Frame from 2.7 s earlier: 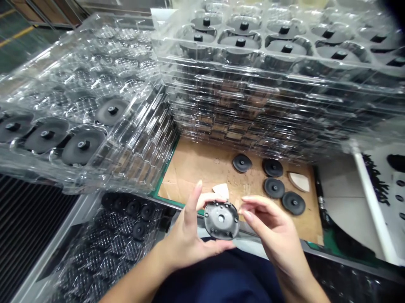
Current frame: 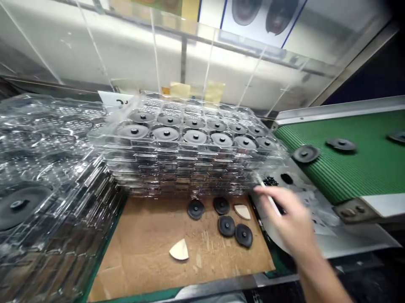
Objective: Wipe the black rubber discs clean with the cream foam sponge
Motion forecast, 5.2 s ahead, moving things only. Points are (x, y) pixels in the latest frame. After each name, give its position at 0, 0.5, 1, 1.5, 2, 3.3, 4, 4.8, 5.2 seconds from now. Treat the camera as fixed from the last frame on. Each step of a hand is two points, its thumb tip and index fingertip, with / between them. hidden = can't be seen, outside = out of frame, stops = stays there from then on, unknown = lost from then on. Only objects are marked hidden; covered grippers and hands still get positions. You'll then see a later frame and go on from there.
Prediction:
black rubber disc: (306, 154) (307, 159) (206, 297) (141, 274) (140, 272) (182, 302) (159, 259) (169, 277) (175, 273)
cream foam sponge wedge: (180, 250) (180, 250) (180, 250) (180, 253) (174, 263) hidden (191, 248) (171, 265) (172, 259)
right hand: (263, 198)/(254, 190) (295, 160)/(291, 151) outside/(191, 271) (183, 259)/(175, 250) (172, 265)/(165, 261) (181, 264)/(165, 271) (192, 254)/(188, 245) (174, 276)/(159, 271) (184, 278)/(168, 270)

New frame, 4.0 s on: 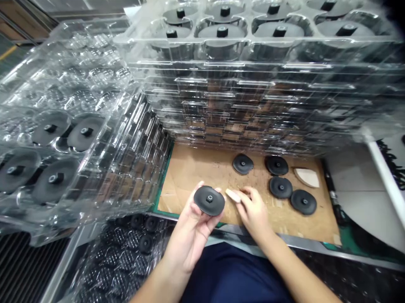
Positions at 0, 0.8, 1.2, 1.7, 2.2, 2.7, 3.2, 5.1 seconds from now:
black rubber disc: (209, 200) (224, 222) (237, 224) (232, 213) (206, 194) (214, 208) (225, 207) (237, 255)
cream foam sponge wedge: (234, 195) (225, 211) (231, 209) (244, 228) (231, 209) (220, 218) (226, 217) hidden
left hand: (197, 200)/(203, 184) (227, 227)/(221, 194) (237, 237)/(229, 191) (229, 235)/(217, 187) (204, 199)/(196, 177) (216, 216)/(209, 185) (224, 216)/(216, 185) (233, 238)/(236, 218)
right hand: (236, 201)/(231, 192) (230, 222)/(214, 213) (248, 232)/(228, 220) (253, 240)/(236, 228) (235, 203)/(229, 202) (223, 221)/(207, 218) (245, 226)/(230, 227) (240, 230)/(219, 228)

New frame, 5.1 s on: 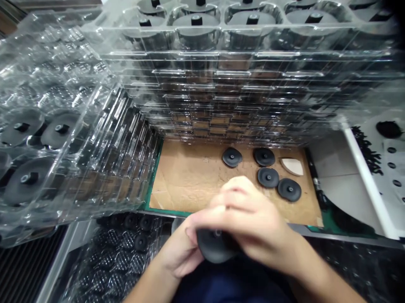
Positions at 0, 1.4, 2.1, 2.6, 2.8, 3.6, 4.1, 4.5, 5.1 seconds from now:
black rubber disc: (217, 240) (202, 207) (203, 214) (214, 240) (211, 238) (218, 234) (210, 278) (216, 292) (247, 240)
cream foam sponge wedge: hidden (232, 200) (193, 194) (217, 183) (223, 181) (231, 191) (234, 196) (233, 195) (238, 196)
left hand: (216, 225)/(222, 208) (193, 220)/(200, 186) (208, 216)/(206, 191) (221, 227)/(224, 212) (215, 232)/(227, 213) (223, 249)/(224, 205) outside/(207, 240) outside/(213, 249) (257, 299)/(230, 192)
right hand: (221, 216)/(200, 217) (231, 198)/(224, 195) (205, 210)/(189, 200) (212, 212)/(192, 223) (230, 187)/(216, 183) (233, 231)/(205, 235) (234, 196)/(233, 188) (234, 196)/(232, 188) (231, 194)/(231, 188)

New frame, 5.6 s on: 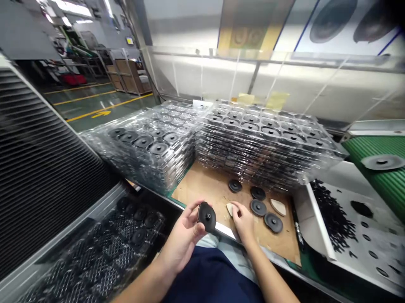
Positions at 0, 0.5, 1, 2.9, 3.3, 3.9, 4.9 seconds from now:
black rubber disc: (206, 217) (210, 200) (221, 193) (219, 198) (217, 196) (214, 189) (213, 202)
cream foam sponge wedge: (230, 210) (230, 209) (219, 175) hidden hidden (209, 179) (221, 195)
left hand: (206, 223)/(203, 201) (206, 202)/(206, 189) (221, 188)/(222, 185) (219, 192)/(226, 195) (218, 190)/(222, 189) (213, 189)/(214, 184) (214, 193)/(220, 195)
right hand: (231, 206)/(232, 201) (234, 202)/(233, 201) (223, 183)/(217, 178) (225, 186)/(214, 187) (224, 182)/(212, 183) (218, 184)/(211, 178) (220, 183)/(209, 185)

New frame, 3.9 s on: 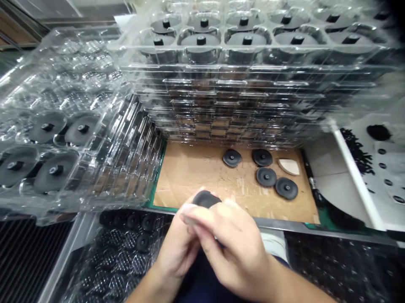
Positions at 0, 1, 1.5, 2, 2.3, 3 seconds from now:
black rubber disc: (206, 207) (212, 239) (204, 224) (203, 237) (193, 212) (201, 214)
cream foam sponge wedge: (190, 219) (221, 203) (228, 200) (175, 222) (220, 210) (188, 234)
left hand: (204, 216)/(204, 191) (210, 223)/(220, 210) (190, 227)/(210, 203) (196, 233)/(212, 200) (181, 223)/(191, 190) (202, 223)/(207, 196)
right hand: (213, 224)/(194, 213) (216, 210)/(195, 216) (229, 202)/(221, 196) (214, 214)/(191, 214) (224, 201)/(218, 199) (206, 230)/(189, 221)

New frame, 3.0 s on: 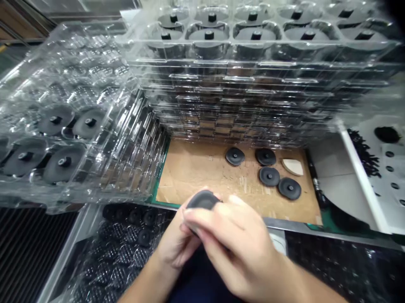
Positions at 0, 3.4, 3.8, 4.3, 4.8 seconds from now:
black rubber disc: (204, 209) outside outside stops
black rubber disc: hidden (369, 120) (369, 120) (355, 118) outside
cream foam sponge wedge: (193, 226) (207, 181) stops
left hand: (205, 217)/(210, 191) outside outside unknown

